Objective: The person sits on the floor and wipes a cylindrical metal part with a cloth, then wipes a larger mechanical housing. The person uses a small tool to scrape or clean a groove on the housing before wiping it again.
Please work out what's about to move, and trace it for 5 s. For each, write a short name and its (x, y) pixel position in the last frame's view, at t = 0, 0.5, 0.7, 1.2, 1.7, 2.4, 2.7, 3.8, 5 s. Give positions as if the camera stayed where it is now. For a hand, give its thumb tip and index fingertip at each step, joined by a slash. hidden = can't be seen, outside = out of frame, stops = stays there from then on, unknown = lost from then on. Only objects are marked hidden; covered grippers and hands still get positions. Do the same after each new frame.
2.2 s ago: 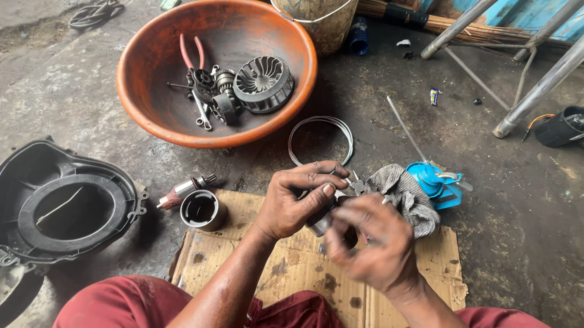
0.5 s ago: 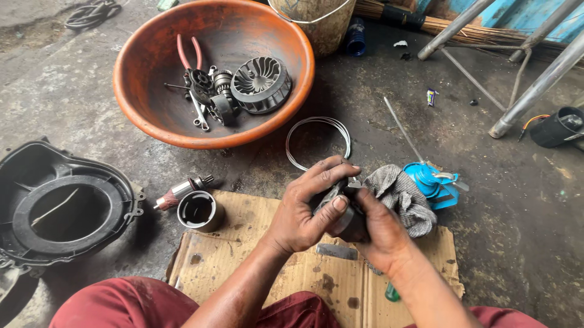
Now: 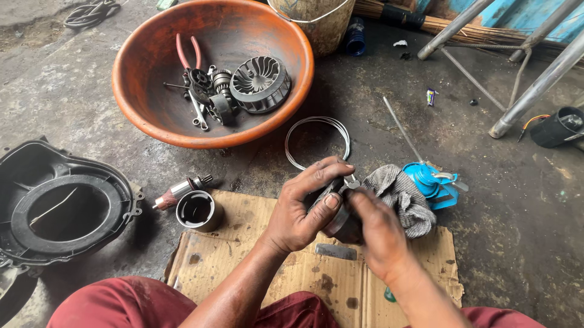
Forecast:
dark metal housing with silver band: (338, 210) (336, 204) (339, 207) (338, 206) (338, 207) (339, 203) (344, 210) (310, 182) (316, 187)
grey checked cloth: (401, 197) (401, 197) (401, 197) (401, 197) (401, 197) (401, 197) (401, 197) (379, 214) (331, 216)
reddish-brown curled sandpaper: (351, 231) (351, 221) (350, 229) (352, 224) (349, 229) (350, 225) (355, 230) (299, 252) (299, 252)
left hand: (339, 199)/(347, 168) (336, 196)/(342, 167) (335, 196)/(342, 166) (338, 196)/(344, 165) (340, 201)/(348, 167) (336, 193)/(343, 164) (338, 197)/(347, 166) (293, 160)/(296, 130) (321, 177)/(324, 157)
right hand: (352, 193)/(342, 198) (338, 204)/(348, 202) (351, 198)/(344, 202) (336, 211)/(350, 199) (352, 200)/(349, 198) (346, 201)/(346, 205) (351, 197)/(342, 202) (394, 189)/(399, 192) (321, 225)/(332, 192)

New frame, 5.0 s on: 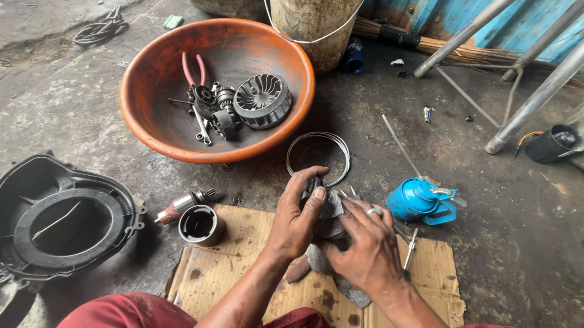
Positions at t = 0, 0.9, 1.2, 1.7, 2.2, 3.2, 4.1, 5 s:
dark metal housing with silver band: (319, 202) (319, 201) (329, 210) (339, 222) (315, 202) (304, 192) (311, 195) (315, 202)
grey checked cloth: (334, 232) (365, 209) (345, 220) (341, 258) (368, 225) (351, 231) (356, 230) (355, 220)
left hand: (324, 193)/(327, 173) (311, 178)/(313, 154) (337, 205)/(341, 175) (350, 231)/(356, 197) (290, 173)/(300, 158) (272, 161)/(283, 142) (289, 163)/(295, 144) (294, 176)/(303, 153)
right hand: (323, 240)/(334, 207) (395, 224)/(381, 206) (342, 233)/(344, 210) (356, 229)/(356, 228) (399, 203)/(384, 210) (366, 226)/(365, 219) (371, 215)/(367, 195) (338, 230)/(343, 211)

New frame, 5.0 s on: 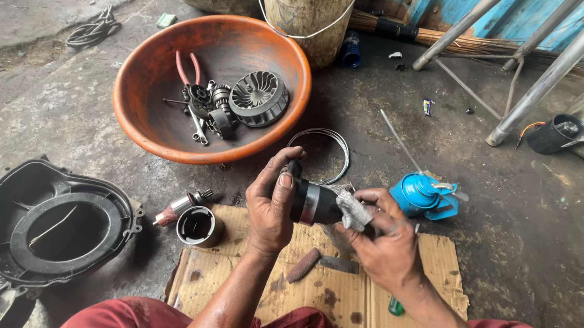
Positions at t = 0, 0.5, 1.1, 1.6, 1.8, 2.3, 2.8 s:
dark metal housing with silver band: (312, 201) (315, 203) (309, 201) (309, 204) (309, 204) (329, 218) (320, 207)
grey checked cloth: (352, 219) (355, 229) (358, 237) (338, 241) (342, 241) (340, 276) (332, 250)
left hand: (290, 176)/(299, 152) (286, 180)/(296, 142) (284, 182)/(295, 150) (283, 187)/(294, 153) (286, 186)/(296, 153) (315, 206)/(329, 178) (312, 196)/(324, 173)
right hand: (337, 229)/(341, 210) (366, 216)/(350, 208) (334, 242)/(354, 227) (331, 237)/(335, 219) (332, 232)/(344, 223) (339, 286)/(362, 283) (329, 234)/(329, 224)

